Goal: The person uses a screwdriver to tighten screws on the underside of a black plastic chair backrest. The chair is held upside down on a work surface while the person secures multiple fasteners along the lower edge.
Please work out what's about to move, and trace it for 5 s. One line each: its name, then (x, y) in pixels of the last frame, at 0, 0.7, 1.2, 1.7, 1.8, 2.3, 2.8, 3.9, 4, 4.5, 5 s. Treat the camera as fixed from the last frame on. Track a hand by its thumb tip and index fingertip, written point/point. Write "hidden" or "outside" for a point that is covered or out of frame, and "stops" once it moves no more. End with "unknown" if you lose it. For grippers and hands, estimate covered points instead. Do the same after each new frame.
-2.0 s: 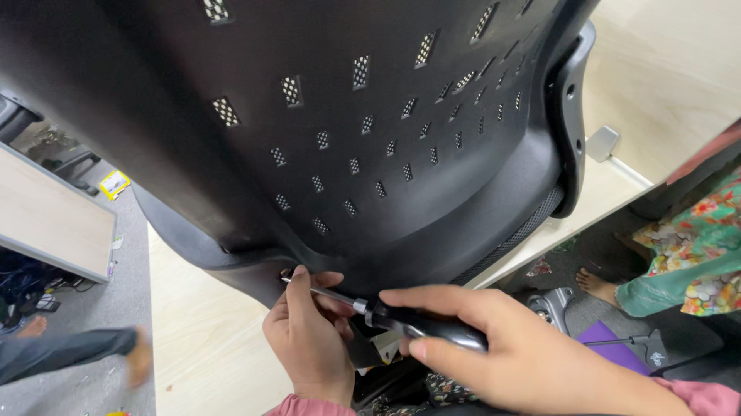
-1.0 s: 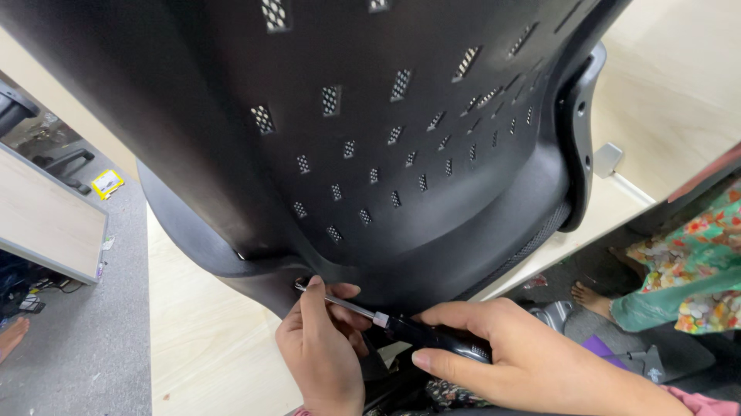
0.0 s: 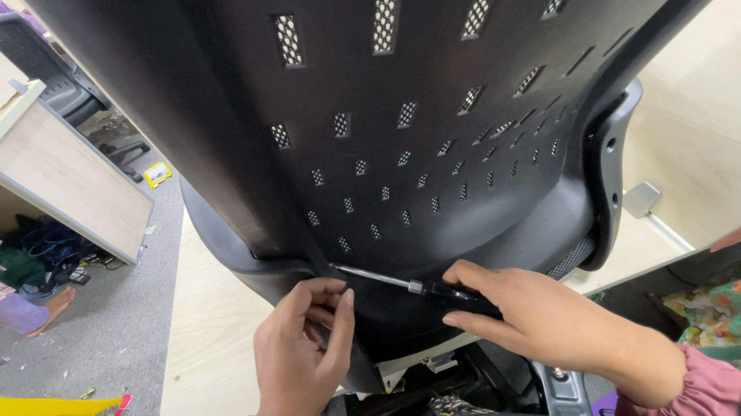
black-handled screwdriver: (433, 291) (413, 307) (418, 294) (437, 270) (442, 276) (493, 233) (503, 231) (521, 193) (524, 194) (546, 211) (618, 205)
black plastic chair with perforated backrest: (388, 188) (388, 188) (388, 188) (388, 188) (388, 188) (394, 186) (398, 197) (392, 190) (395, 192) (389, 194) (409, 188)
left hand: (344, 296)/(338, 291) (330, 275)/(351, 289) (328, 283)/(351, 313) (260, 272)/(239, 287) (251, 254)/(190, 251) (280, 236)/(253, 229) (292, 264)/(260, 259) (306, 316)/(271, 283) (310, 318)/(282, 283) (297, 310)/(278, 289) (293, 350)/(286, 353)
right hand: (453, 322)/(452, 285) (429, 335)/(421, 298) (433, 313)/(427, 281) (447, 290)/(466, 278) (455, 295)/(472, 275) (493, 261)/(506, 239) (506, 256)/(511, 234) (522, 208)/(524, 187) (526, 205)/(528, 185) (552, 225)/(556, 200) (584, 216)/(609, 219)

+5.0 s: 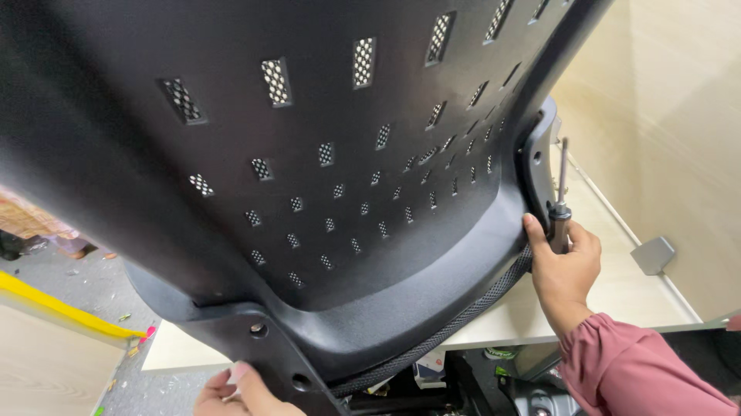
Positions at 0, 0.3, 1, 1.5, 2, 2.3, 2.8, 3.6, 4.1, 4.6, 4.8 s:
black-handled screwdriver: (560, 210) (572, 205) (548, 187) (453, 324) (408, 376) (401, 389) (393, 395) (391, 386) stops
black plastic chair with perforated backrest: (353, 199) (348, 196) (331, 204) stops
left hand: (237, 361)/(233, 365) (331, 347)/(323, 353) (398, 362)/(403, 360) (401, 369)/(403, 365) (319, 344)/(349, 359) (312, 336)/(342, 361) (307, 346)/(332, 356) (298, 321)/(318, 354) (301, 319)/(320, 361) (297, 325)/(317, 365) (298, 324)/(317, 362)
right hand: (529, 222)/(555, 224) (533, 221)/(554, 216) (525, 207)/(542, 214) (462, 331)/(456, 308) (432, 406)/(434, 383) outside/(427, 397) outside/(419, 401) outside/(417, 398) outside/(414, 394) (409, 414)/(410, 394) (414, 409)/(412, 388)

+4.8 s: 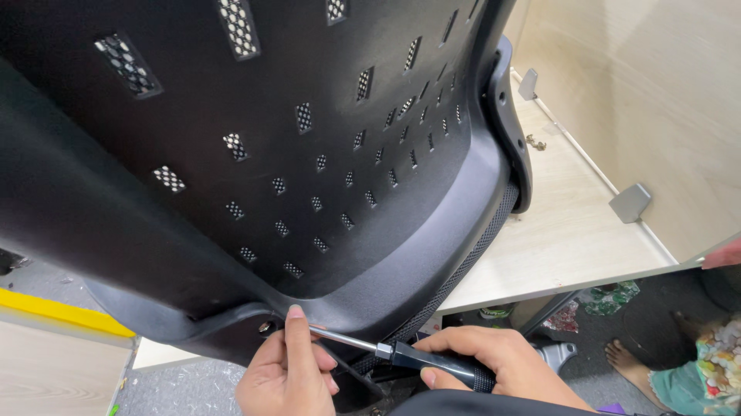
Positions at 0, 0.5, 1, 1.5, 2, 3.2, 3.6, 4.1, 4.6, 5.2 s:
black-handled screwdriver: (398, 355) (397, 352) (397, 355) (396, 353) (395, 351) (375, 347) (378, 352) (388, 366) (382, 371) (373, 375)
left hand: (297, 311)/(324, 345) (298, 304)/(327, 323) (293, 315)/(324, 328) (301, 312)/(326, 323) (304, 309)/(327, 323) (307, 301)/(337, 322) (310, 306)/(339, 328) (314, 318)/(344, 341) (303, 326)/(336, 351) (291, 328)/(323, 351)
right hand: (426, 373)/(421, 354) (425, 383)/(419, 358) (424, 391)/(416, 352) (428, 391)/(417, 349) (422, 386)/(411, 348) (422, 357)/(398, 338) (426, 372)/(403, 345) (438, 395)/(413, 359) (434, 401)/(405, 363) (415, 402)/(388, 367)

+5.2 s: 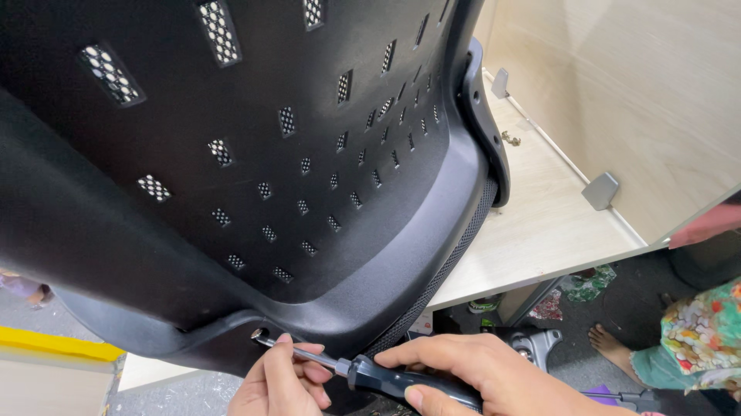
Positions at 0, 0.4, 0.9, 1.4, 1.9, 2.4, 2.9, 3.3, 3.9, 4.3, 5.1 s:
black-handled screwdriver: (368, 374) (367, 372) (374, 365) (378, 357) (376, 355) (375, 350) (374, 348) (374, 350) (379, 346) (377, 352) (365, 359)
left hand: (282, 335)/(317, 356) (285, 333)/(320, 353) (290, 333)/(323, 349) (293, 329)/(328, 350) (290, 329)/(325, 349) (290, 325)/(325, 348) (294, 321)/(324, 345) (294, 327)/(323, 348) (292, 325)/(327, 347) (296, 329)/(328, 347) (287, 320)/(320, 350)
right hand: (412, 394)/(383, 364) (413, 394)/(386, 363) (419, 383)/(391, 362) (422, 369)/(394, 352) (414, 364)/(390, 341) (413, 361)/(391, 341) (410, 361)/(391, 342) (404, 358)/(389, 340) (409, 354)/(391, 336) (415, 366)/(389, 333) (404, 375)/(378, 340)

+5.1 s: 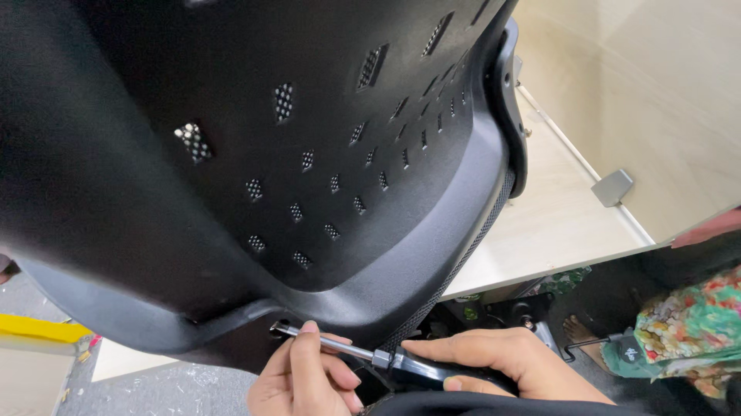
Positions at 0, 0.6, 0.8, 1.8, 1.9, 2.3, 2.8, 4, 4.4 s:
left hand: (308, 321)/(344, 354) (309, 326)/(342, 353) (308, 323)/(340, 359) (314, 325)/(352, 352) (316, 328)/(352, 349) (311, 328)/(347, 342) (310, 325)/(347, 341) (295, 339)/(343, 335) (285, 344)/(332, 340)
right hand: (446, 387)/(412, 346) (447, 384)/(416, 346) (447, 385)/(418, 347) (453, 384)/(423, 351) (453, 386)/(422, 350) (453, 397)/(417, 357) (452, 393)/(417, 347) (477, 405)/(420, 350) (471, 391)/(419, 381)

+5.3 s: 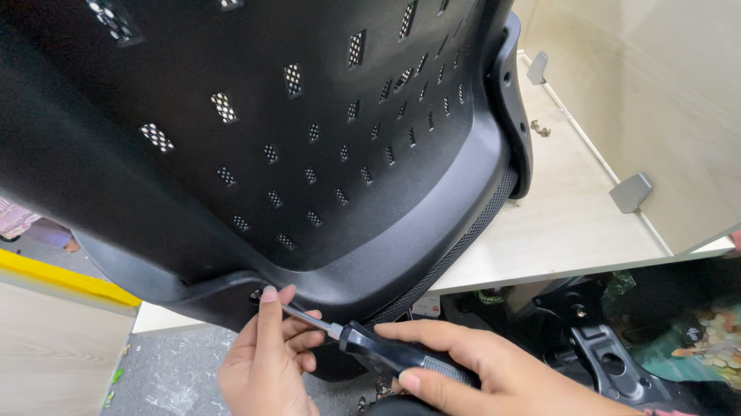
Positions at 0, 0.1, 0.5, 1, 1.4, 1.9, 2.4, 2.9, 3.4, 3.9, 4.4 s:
black-handled screwdriver: (359, 341) (359, 339) (355, 343) (358, 330) (354, 344) (361, 326) (364, 317) (361, 322) (360, 318) (359, 330) (355, 331)
left hand: (271, 291)/(296, 296) (269, 285)/(292, 301) (257, 293)/(287, 290) (271, 289)/(293, 299) (264, 298)/(291, 289) (279, 297)/(297, 303) (292, 285)/(306, 304) (274, 295)/(299, 294) (283, 291)/(305, 308) (277, 290)/(301, 298) (263, 292)/(294, 293)
right hand: (410, 381)/(380, 341) (410, 391)/(382, 330) (405, 365)/(372, 338) (396, 382)/(379, 321) (402, 360)/(373, 348) (420, 315)/(392, 314) (414, 356)/(393, 310) (440, 302)/(400, 314) (415, 349)/(401, 307) (420, 340)/(392, 331) (417, 338)/(387, 324)

